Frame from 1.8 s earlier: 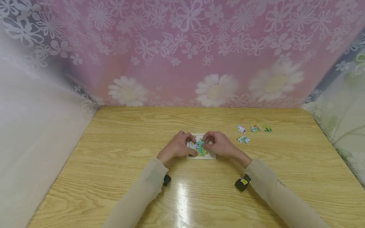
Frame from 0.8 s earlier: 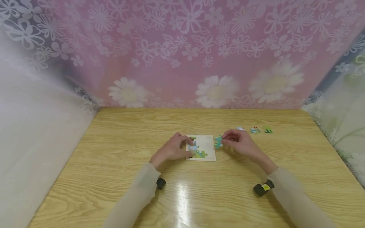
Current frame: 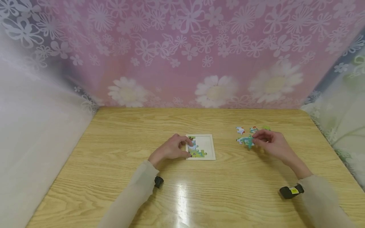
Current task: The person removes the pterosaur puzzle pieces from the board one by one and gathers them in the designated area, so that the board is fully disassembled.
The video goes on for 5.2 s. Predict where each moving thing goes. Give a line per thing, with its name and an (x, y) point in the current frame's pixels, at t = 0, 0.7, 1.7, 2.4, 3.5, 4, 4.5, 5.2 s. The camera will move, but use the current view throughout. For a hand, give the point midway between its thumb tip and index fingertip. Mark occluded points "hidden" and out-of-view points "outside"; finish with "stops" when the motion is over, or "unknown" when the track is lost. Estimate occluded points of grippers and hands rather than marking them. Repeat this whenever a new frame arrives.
teal puzzle piece: (249, 142) (259, 141) hidden (259, 141) stops
right hand: (256, 139) (264, 138) (254, 138) (225, 146) (206, 153) stops

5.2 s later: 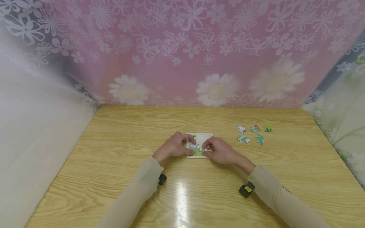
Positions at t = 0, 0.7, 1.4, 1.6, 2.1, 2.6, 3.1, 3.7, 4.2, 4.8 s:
green and teal puzzle piece: (200, 152) (200, 151) (200, 151) (203, 151) (217, 147) (239, 141) (259, 137) (273, 138) stops
right hand: (208, 152) (207, 152) (208, 151) (211, 148) (224, 144) (246, 138) (266, 134) (279, 134) (278, 135) (272, 133)

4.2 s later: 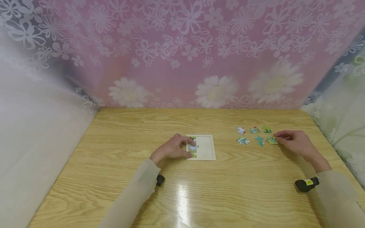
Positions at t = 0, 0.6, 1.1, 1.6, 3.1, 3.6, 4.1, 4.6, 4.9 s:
brown, green and pale blue corner puzzle piece: (193, 139) (193, 139) (193, 139) (193, 139) (192, 139) (193, 139) (192, 138) (193, 138) (201, 138)
left hand: (198, 151) (195, 145) (195, 140) stops
right hand: (277, 136) (271, 134) (245, 132) (222, 136) (200, 142) (199, 139) (198, 137) (199, 136) (208, 135)

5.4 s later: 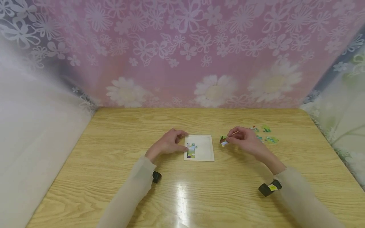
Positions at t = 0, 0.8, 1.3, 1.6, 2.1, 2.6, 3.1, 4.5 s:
brown, green and pale blue corner puzzle piece: (224, 141) (245, 150) stops
right hand: (231, 137) (251, 147) (249, 147) (247, 145) (227, 141) (210, 143) (200, 145) (198, 144)

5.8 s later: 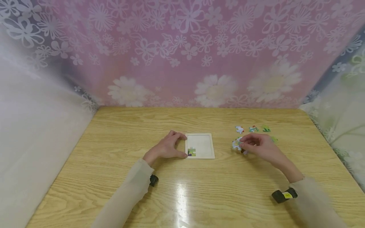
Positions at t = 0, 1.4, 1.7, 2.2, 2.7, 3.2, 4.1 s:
pale blue puzzle piece: (237, 145) (260, 151) stops
right hand: (243, 144) (265, 148) (266, 148) (252, 143) (230, 143) (215, 145) (199, 152)

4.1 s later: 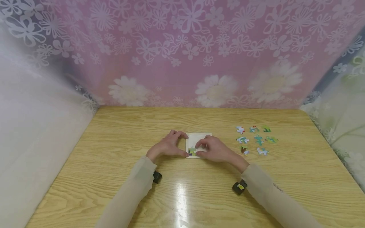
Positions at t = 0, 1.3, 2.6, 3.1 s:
green and dark brown corner puzzle piece: (192, 152) (196, 150) (231, 145) (253, 145)
right hand: (199, 151) (203, 147) (238, 143) (260, 142)

